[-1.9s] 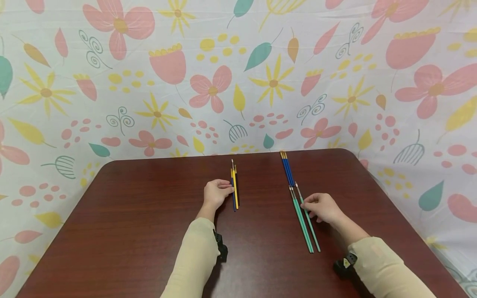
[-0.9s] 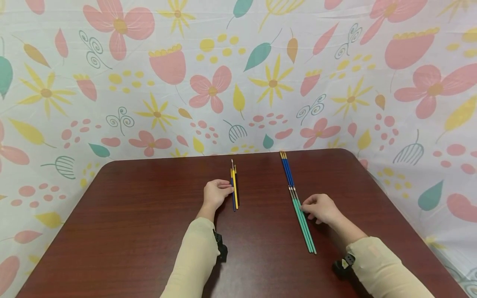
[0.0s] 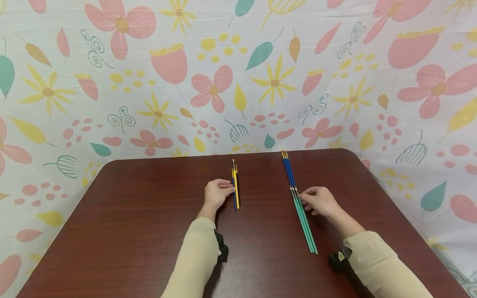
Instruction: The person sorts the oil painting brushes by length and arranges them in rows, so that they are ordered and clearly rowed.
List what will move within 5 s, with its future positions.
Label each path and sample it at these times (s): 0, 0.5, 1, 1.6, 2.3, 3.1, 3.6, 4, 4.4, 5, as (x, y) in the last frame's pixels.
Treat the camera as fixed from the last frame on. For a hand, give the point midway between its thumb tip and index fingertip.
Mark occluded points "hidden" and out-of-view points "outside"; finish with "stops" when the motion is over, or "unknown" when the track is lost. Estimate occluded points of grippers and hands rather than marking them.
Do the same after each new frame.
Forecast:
right hand: (308, 196) (296, 188) (283, 185) (268, 180) (254, 177) (248, 173) (247, 174) (244, 178) stops

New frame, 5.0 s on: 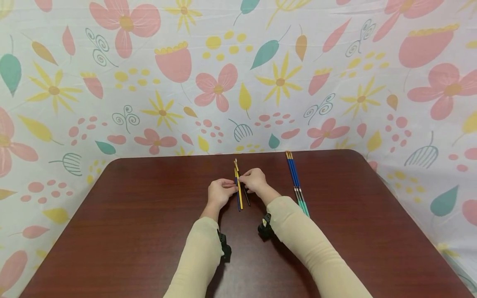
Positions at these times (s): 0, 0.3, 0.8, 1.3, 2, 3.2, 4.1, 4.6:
black-handled short paintbrush: (243, 184) (244, 182) (250, 181) (258, 178) (275, 176) (296, 168) stops
right hand: (248, 178) (250, 177) (256, 176) (265, 174) (280, 170) (302, 161) (305, 164) (305, 165)

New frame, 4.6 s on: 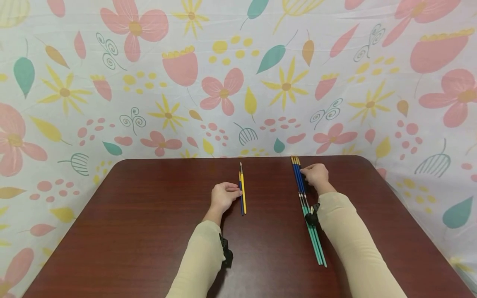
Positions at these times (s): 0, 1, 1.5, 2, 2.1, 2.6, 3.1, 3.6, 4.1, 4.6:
right hand: (310, 170) (306, 168) (293, 169) (278, 172) (275, 173) (263, 176) (256, 177) (255, 177) (251, 179) (248, 182)

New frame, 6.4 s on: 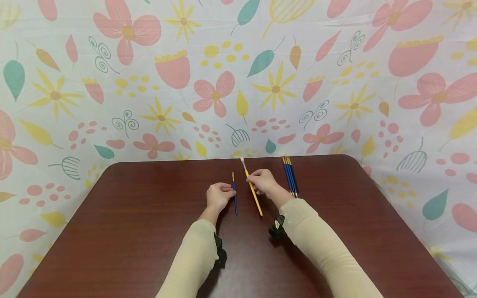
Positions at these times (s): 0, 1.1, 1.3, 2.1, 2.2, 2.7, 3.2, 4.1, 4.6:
yellow-handled long paintbrush: (252, 187) (276, 190) (283, 192) (306, 206) (308, 210) (310, 222) (309, 225) stops
blue-handled short paintbrush: (235, 195) (235, 193) (234, 193) (234, 193) (234, 193) (234, 192) (235, 191) (261, 179) (276, 177)
left hand: (242, 189) (242, 187) (242, 187) (242, 187) (242, 187) (241, 187) (241, 186) (268, 177) (284, 173)
right hand: (255, 179) (280, 182) (287, 184) (310, 197) (312, 200) (313, 213) (313, 217) stops

